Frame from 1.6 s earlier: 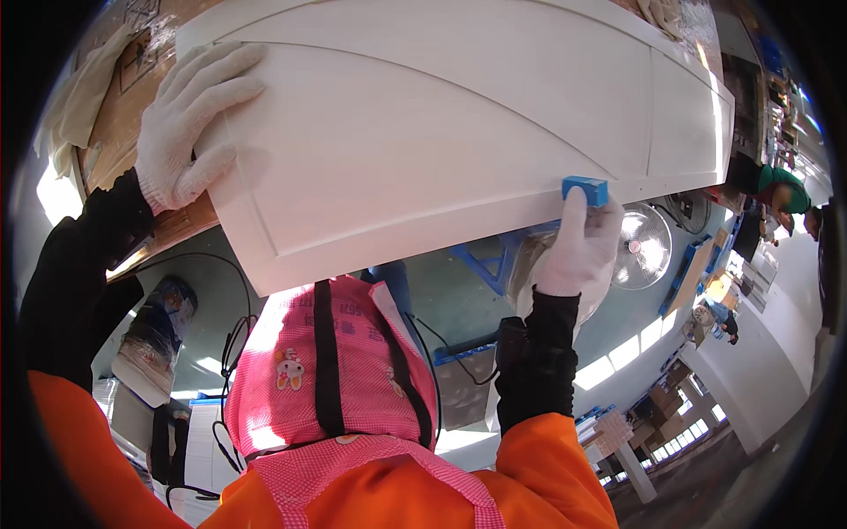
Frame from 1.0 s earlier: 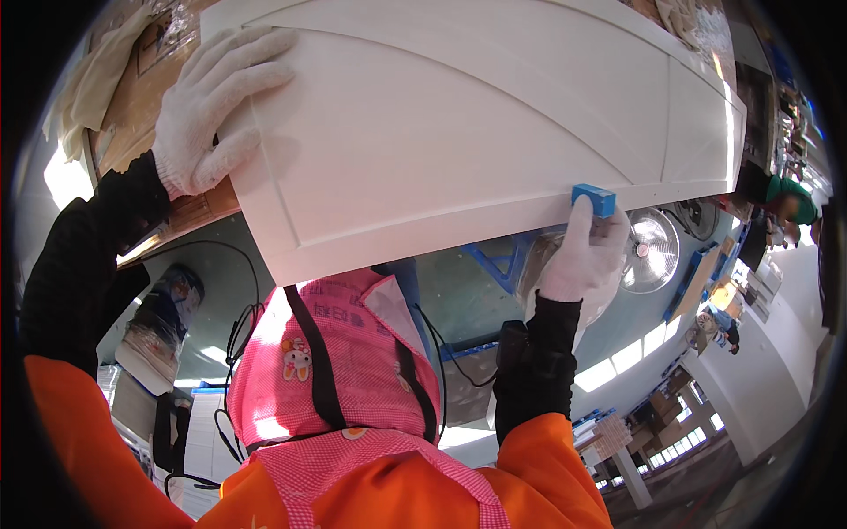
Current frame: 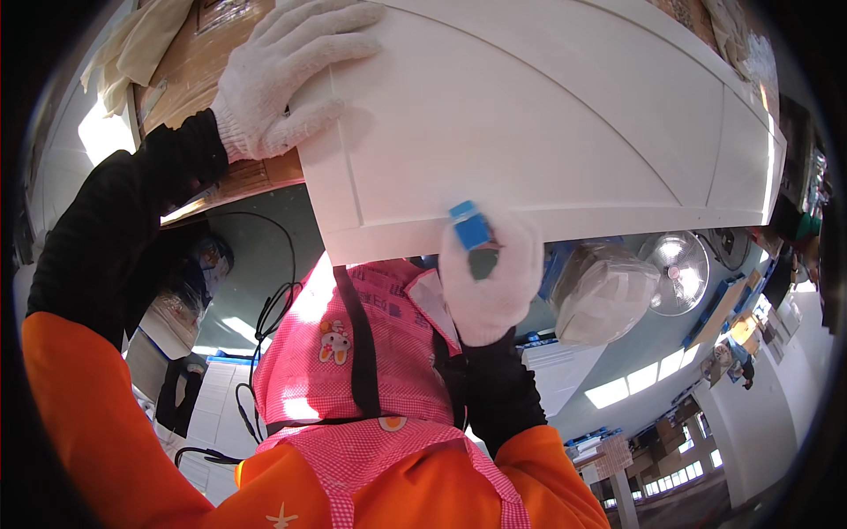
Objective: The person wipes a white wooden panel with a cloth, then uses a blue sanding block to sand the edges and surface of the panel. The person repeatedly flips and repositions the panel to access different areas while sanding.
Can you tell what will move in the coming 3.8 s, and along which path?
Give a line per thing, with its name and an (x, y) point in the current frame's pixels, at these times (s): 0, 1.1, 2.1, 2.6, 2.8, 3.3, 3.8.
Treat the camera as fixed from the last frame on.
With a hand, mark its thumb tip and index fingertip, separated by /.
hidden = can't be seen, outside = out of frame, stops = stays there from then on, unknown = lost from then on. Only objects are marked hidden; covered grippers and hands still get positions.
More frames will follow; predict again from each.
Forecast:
blue sanding block: (470, 225) (389, 239) (517, 231) (668, 249) (670, 242) (712, 245) (719, 247)
left hand: (337, 101)/(369, 41) (346, 109)/(379, 40) (332, 106)/(362, 43) (326, 124)/(356, 48) (335, 137)/(360, 58) (662, 255)/(703, 203) (687, 229)/(717, 194)
right hand: (456, 231)/(481, 212) (384, 252)/(396, 224) (504, 230)/(533, 217) (676, 256)/(666, 243) (676, 250)/(667, 234) (720, 248)/(708, 223) (726, 251)/(715, 229)

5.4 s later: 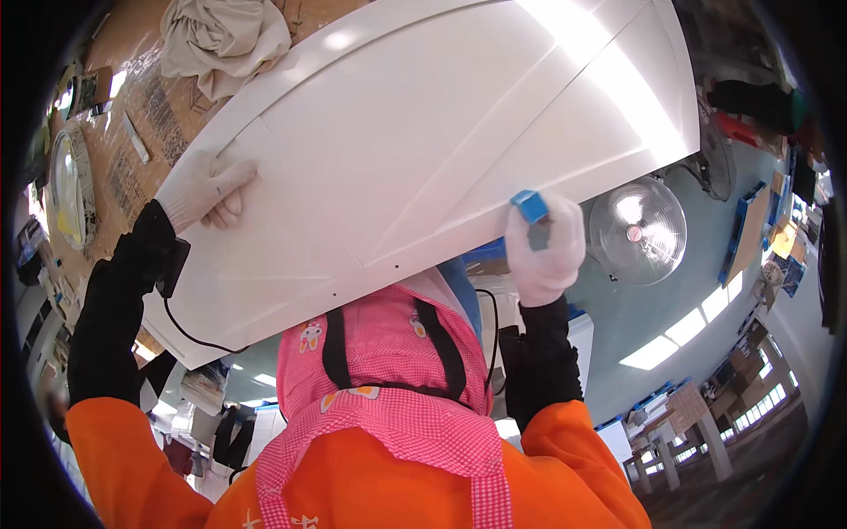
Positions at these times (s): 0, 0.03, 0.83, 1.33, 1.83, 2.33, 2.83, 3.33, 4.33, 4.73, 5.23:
blue sanding block: (529, 205) (551, 196) (598, 175) (686, 148) (691, 144) (686, 143) (709, 155) (689, 131) (691, 122) (697, 128) (689, 122)
left hand: (254, 166)/(228, 205) (255, 165)/(229, 205) (253, 167)/(227, 207) (252, 166)/(229, 204) (245, 172)/(224, 209) (241, 175)/(224, 210) (234, 181)/(218, 211) (218, 189)/(208, 216) (213, 194)/(204, 209) (215, 195)/(202, 211) (210, 203)/(197, 210)
right hand: (521, 205)/(538, 197) (541, 198)/(559, 190) (580, 179)/(599, 169) (666, 146)/(678, 146) (677, 145)/(689, 141) (674, 149)/(688, 141) (701, 154)/(710, 148) (686, 136)/(695, 123) (686, 127)/(693, 118) (692, 132)/(699, 121) (686, 125)/(693, 113)

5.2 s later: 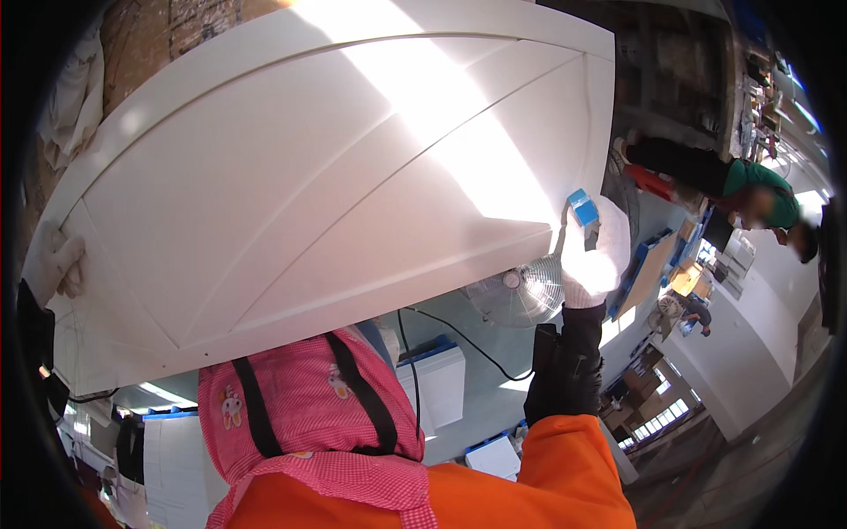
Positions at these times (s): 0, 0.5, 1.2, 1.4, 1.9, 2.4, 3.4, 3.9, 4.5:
blue sanding block: (582, 208) (579, 208) (602, 189) (605, 155) (601, 158) (598, 177) (604, 96) (605, 84) (609, 86)
left hand: (74, 243)/(65, 247) (73, 243)/(65, 250) (74, 244)/(67, 246) (73, 246)/(67, 246) (71, 250)/(66, 250) (71, 254)/(64, 261) (73, 254)/(70, 279) (73, 260)/(69, 283) (71, 265)/(70, 280)
right hand: (577, 210)/(591, 197) (576, 208)/(591, 193) (589, 192)/(605, 181) (594, 156)/(609, 143) (591, 160)/(607, 145) (590, 179)/(607, 164) (598, 104)/(613, 90) (597, 90)/(612, 76) (604, 86)/(617, 72)

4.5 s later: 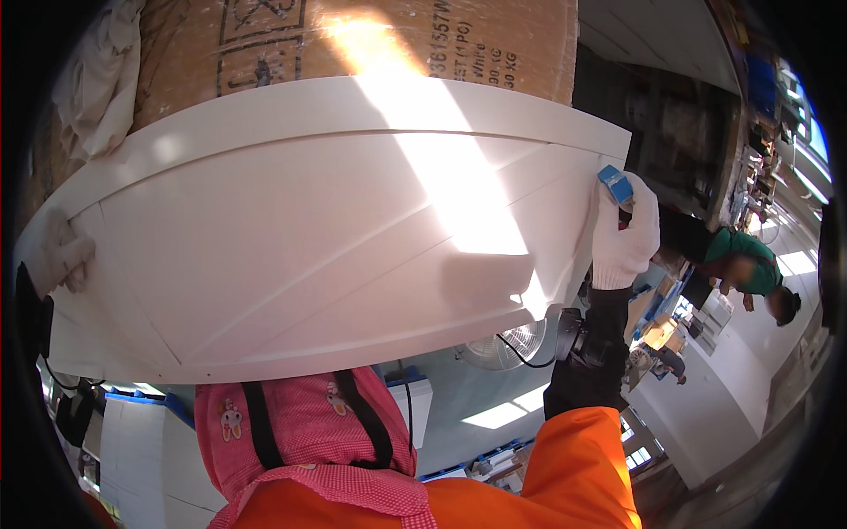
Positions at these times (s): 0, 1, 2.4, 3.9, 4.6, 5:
blue sanding block: (615, 185) (658, 193) (617, 192) (593, 254) (571, 286) (573, 284)
left hand: (83, 244)/(78, 259) (81, 241)/(78, 260) (83, 240)/(78, 261) (74, 230)/(67, 241) (75, 221)/(64, 243) (75, 221)/(64, 246)
right hand: (611, 184)/(625, 174) (679, 204)/(665, 170) (610, 190)/(627, 170) (588, 253)/(602, 234) (565, 285)/(582, 269) (567, 285)/(584, 269)

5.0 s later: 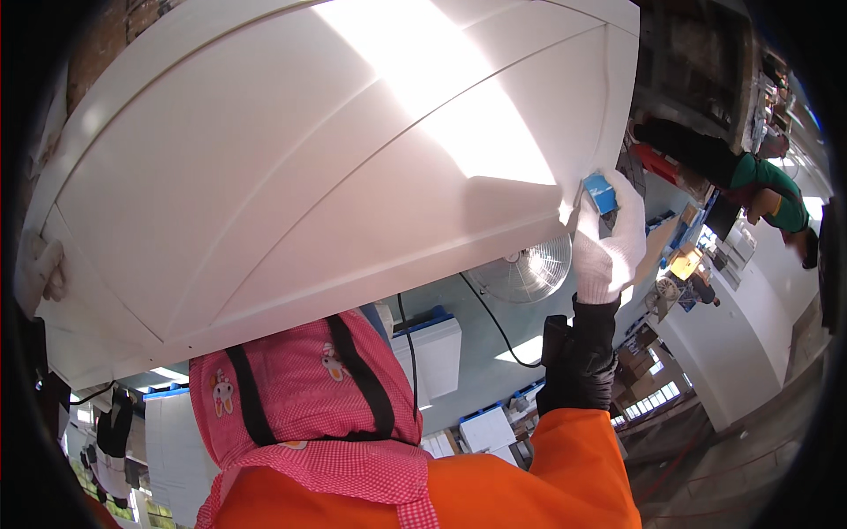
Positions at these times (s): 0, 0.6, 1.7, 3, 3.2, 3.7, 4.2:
blue sanding block: (600, 193) (595, 228) (633, 238) (633, 221) (653, 225) (598, 223) (592, 224)
right hand: (592, 194)/(610, 174) (588, 229)/(603, 207) (617, 235)/(640, 226) (630, 224)/(635, 205) (651, 225)/(654, 215) (586, 222)/(613, 220) (584, 223)/(608, 218)

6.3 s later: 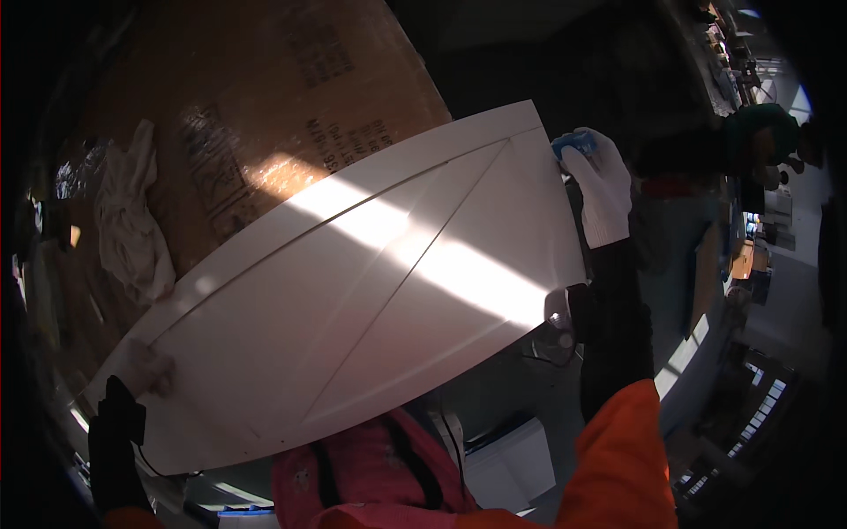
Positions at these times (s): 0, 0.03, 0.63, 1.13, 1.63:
blue sanding block: (572, 144) (568, 137) (533, 126) (540, 127) (532, 112)
right hand: (579, 154)/(582, 139) (569, 145)/(575, 128) (527, 137)/(538, 115) (536, 135)/(546, 114) (542, 110)/(534, 105)

